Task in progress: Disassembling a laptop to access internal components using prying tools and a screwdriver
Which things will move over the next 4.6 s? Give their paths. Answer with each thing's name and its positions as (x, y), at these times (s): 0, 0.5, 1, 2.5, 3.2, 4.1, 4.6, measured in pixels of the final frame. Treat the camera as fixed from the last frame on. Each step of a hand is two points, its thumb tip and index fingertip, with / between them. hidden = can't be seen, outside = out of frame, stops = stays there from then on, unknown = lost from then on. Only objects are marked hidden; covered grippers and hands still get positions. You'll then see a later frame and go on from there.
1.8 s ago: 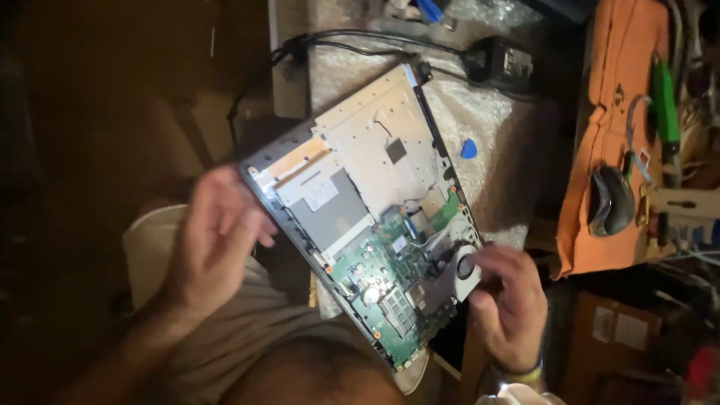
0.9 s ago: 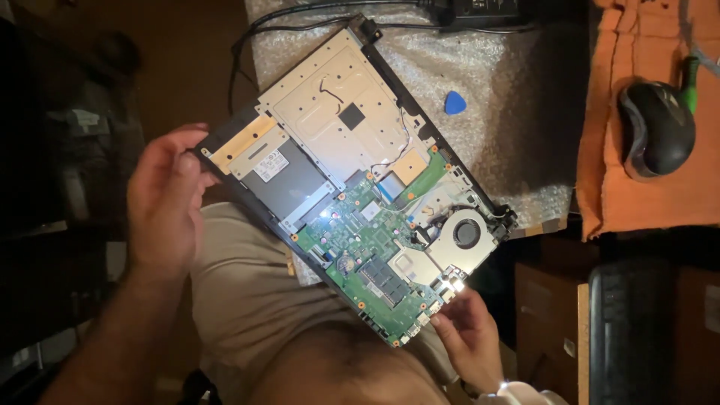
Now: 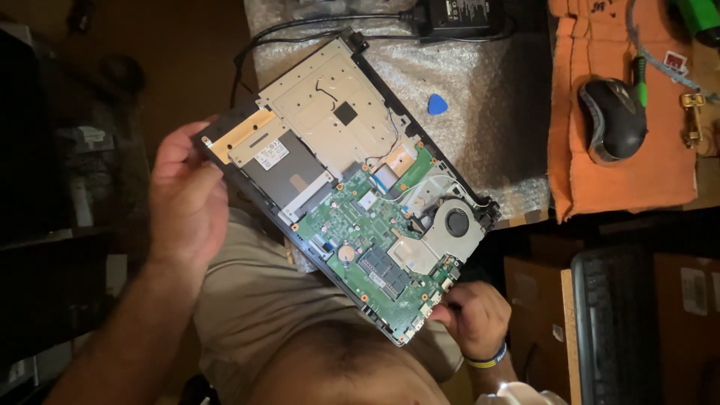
black Acer laptop without bottom cover: (347, 189) (346, 188) (346, 189) (454, 159) (438, 151) (440, 146) (443, 144)
left hand: (222, 165)/(205, 130) (256, 199)/(202, 146) (267, 219)/(194, 141) (532, 27)/outside (459, 27)/outside (392, 23)/outside (392, 15)/outside
right hand: (429, 317)/(452, 297) (432, 320)/(448, 299) (447, 305)/(469, 296) (595, 228)/(616, 244) (568, 245)/(627, 239) (523, 247)/(536, 257) (508, 246)/(530, 234)

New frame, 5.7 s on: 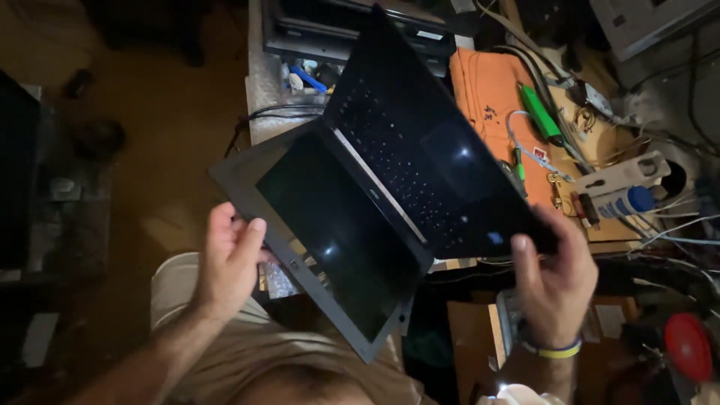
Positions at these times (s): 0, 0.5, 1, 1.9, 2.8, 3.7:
black Acer laptop without bottom cover: (380, 189) (373, 189) (355, 203) (346, 256) (349, 261) (349, 223)
left hand: (258, 223)/(253, 213) (259, 228)/(264, 224) (223, 216)/(238, 198) (249, 159)/(255, 151) (177, 262)/(201, 254) (271, 131)/(276, 130)
right hand: (523, 236)/(543, 210) (490, 203)/(499, 167) (481, 236)/(494, 209) (410, 312)/(398, 245) (436, 240)/(432, 223) (465, 232)/(460, 214)

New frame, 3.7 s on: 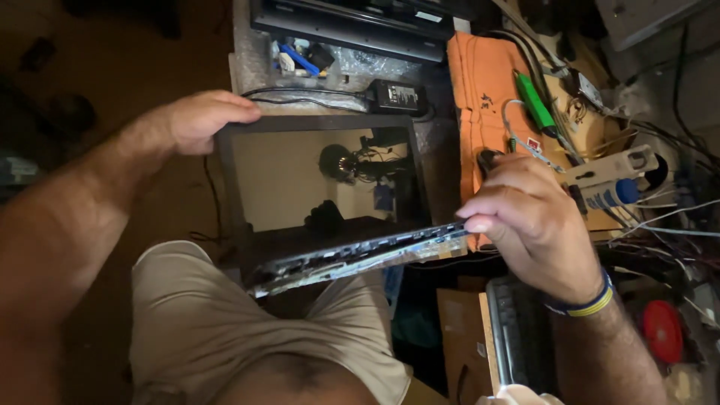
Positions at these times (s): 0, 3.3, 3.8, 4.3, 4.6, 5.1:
black Acer laptop without bottom cover: (343, 214) (393, 245) (289, 226) (296, 219) stops
black charger cable with plug: (212, 189) hidden (73, 191) (121, 244) (101, 282) (97, 278)
right hand: (467, 227)/(461, 208) (552, 247)/(590, 255) (433, 254)/(426, 227) (336, 379)/(327, 342) (127, 394)/(140, 332) (164, 342)/(171, 309)

